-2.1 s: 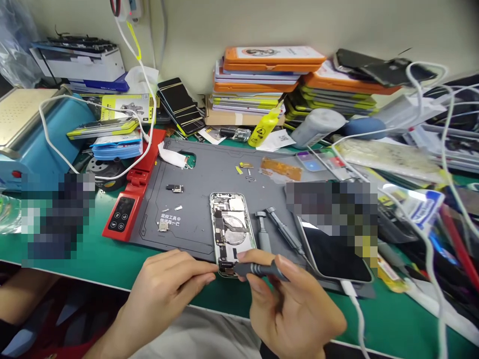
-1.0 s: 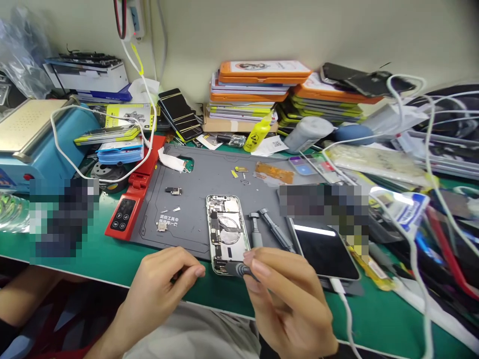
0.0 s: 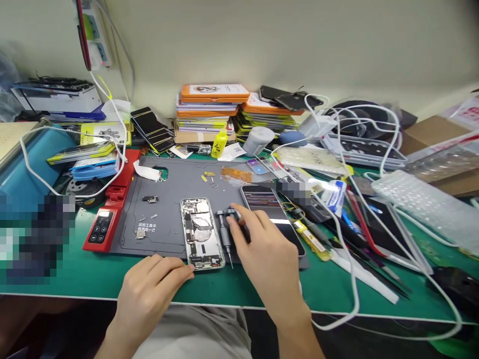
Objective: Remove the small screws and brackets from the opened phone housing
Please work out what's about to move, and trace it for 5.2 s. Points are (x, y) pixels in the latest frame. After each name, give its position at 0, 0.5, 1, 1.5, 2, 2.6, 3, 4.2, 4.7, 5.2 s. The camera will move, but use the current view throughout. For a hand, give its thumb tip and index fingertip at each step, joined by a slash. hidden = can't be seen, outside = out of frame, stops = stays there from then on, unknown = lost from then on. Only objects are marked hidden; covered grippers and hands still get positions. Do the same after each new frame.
gray precision screwdriver: (239, 221) (240, 220) (227, 229) stops
dark gray precision screwdriver: (245, 229) (245, 229) (240, 221) (229, 239) (215, 255) (212, 257) (211, 258) (225, 247) (216, 246) (202, 248)
left hand: (185, 268)/(192, 271) (182, 267)/(189, 268) (170, 266)/(175, 278) (166, 260)/(166, 284) (177, 268)/(184, 265) (177, 275)/(187, 266) (178, 274)/(186, 268) (177, 266)/(190, 265) (179, 269)/(191, 267) (177, 267)/(189, 264)
right hand: (234, 217)/(234, 206) (240, 212)/(245, 213) (243, 215)/(240, 214) (244, 235)/(238, 232) (218, 255)/(226, 228) (216, 256)/(222, 230) (216, 257)/(222, 232) (218, 247)/(233, 230) (208, 247)/(212, 233) (216, 250)/(215, 234)

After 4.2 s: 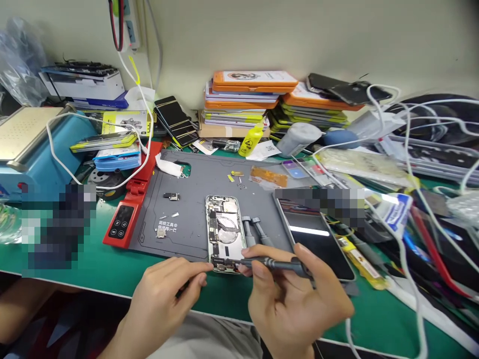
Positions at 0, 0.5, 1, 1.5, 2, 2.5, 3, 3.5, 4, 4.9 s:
dark gray precision screwdriver: (271, 263) (257, 260) (243, 261) (246, 262) (282, 264) (266, 265) (264, 264) (295, 263) (265, 273) (255, 253)
left hand: (201, 271)/(215, 271) (203, 275)/(215, 273) (201, 273)/(213, 270) (193, 234)/(198, 240) (211, 272)/(207, 284) (212, 275)/(220, 277) (219, 279)/(223, 278) (184, 256)/(186, 285) (219, 276)/(226, 273) (210, 265)/(218, 274)
right hand: (252, 257)/(278, 242) (238, 255)/(247, 241) (248, 260)/(261, 246) (253, 264)/(255, 251) (279, 260)/(306, 231) (268, 265)/(300, 241) (258, 263)/(282, 239) (263, 259)/(318, 245) (251, 275)/(295, 253) (238, 254)/(264, 234)

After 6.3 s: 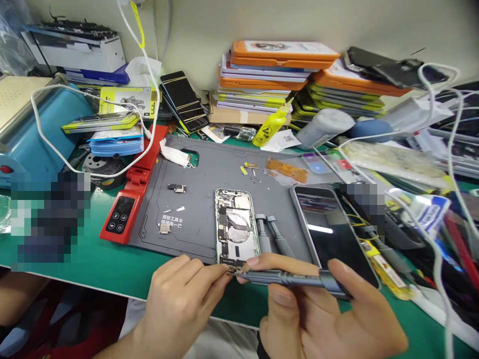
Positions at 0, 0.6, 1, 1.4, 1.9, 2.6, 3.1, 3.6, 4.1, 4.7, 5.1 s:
dark gray precision screwdriver: (290, 279) (295, 280) (259, 258) (254, 253) (283, 264) (246, 253) (348, 277) (307, 239) (288, 236) stops
small silver metal bracket: (165, 227) (165, 227) (165, 227) (165, 227) (165, 227) (165, 227) (165, 227) (161, 229) (164, 242) (187, 254) (228, 249)
right hand: (272, 275)/(324, 249) (271, 274)/(341, 255) (245, 257)/(263, 237) (239, 255)/(263, 235) (255, 258)/(241, 236) (251, 260)/(254, 245) (343, 255)/(431, 224) (296, 235)/(302, 221) (289, 237)/(296, 221) (292, 241)/(295, 227) (294, 241)/(292, 227)

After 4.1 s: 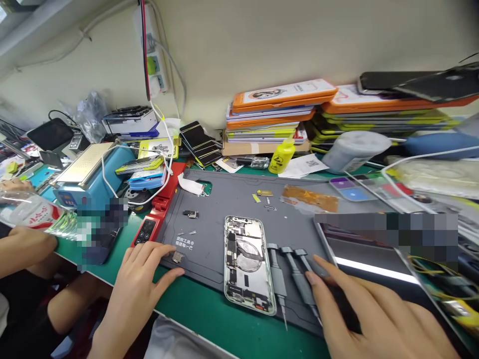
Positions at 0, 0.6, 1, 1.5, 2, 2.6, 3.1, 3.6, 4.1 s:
small silver metal bracket: (177, 257) (194, 269) (233, 273) (235, 274) (235, 272) (233, 276) (233, 276) (234, 272) (234, 272)
left hand: (179, 264)/(177, 255) (191, 271)/(198, 265) (233, 274)/(237, 276) (232, 273)/(230, 279) (232, 277)/(234, 284) (229, 275)/(230, 288) (231, 276)/(230, 289) (223, 277)/(240, 278) (230, 279)/(238, 280)
right hand: (312, 274)/(319, 255) (308, 276)/(315, 261) stops

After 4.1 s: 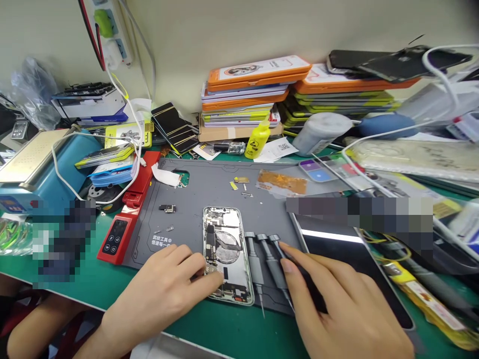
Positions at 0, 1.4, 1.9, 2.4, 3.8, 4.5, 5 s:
left hand: (208, 278)/(216, 276) (215, 276)/(222, 275) (206, 285)/(217, 274) (204, 289)/(212, 279) (204, 289)/(212, 278) (166, 270)/(172, 266) (163, 244)/(167, 248)
right hand: (284, 263)/(284, 245) (283, 263)/(283, 245) (283, 264)/(283, 246) (225, 276)/(219, 268) (231, 279)/(220, 272) (282, 257)/(285, 257) (283, 257)/(285, 255)

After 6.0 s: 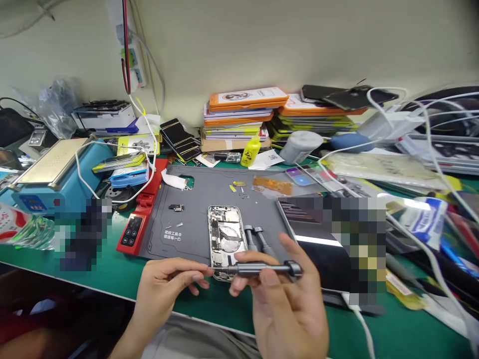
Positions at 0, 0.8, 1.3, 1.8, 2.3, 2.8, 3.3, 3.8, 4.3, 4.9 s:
dark gray precision screwdriver: (256, 269) (255, 278) (280, 276) (247, 260) (240, 259) (233, 256) (235, 259) (233, 259) (234, 262) (278, 281)
left hand: (202, 267)/(207, 272) (208, 277)/(214, 277) (199, 265)/(211, 258) (209, 266)/(220, 259) (209, 265)/(219, 259) (210, 269)/(219, 259) (207, 267)/(220, 259) (207, 269)/(220, 260) (209, 267)/(219, 251) (208, 267)/(219, 258)
right hand: (273, 266)/(282, 237) (260, 279)/(271, 253) (289, 272)/(305, 244) (237, 256)/(238, 239) (248, 263)/(247, 243) (250, 260)/(240, 242) (250, 262)/(238, 243) (249, 268)/(231, 247) (243, 269)/(233, 250) (251, 260)/(255, 240)

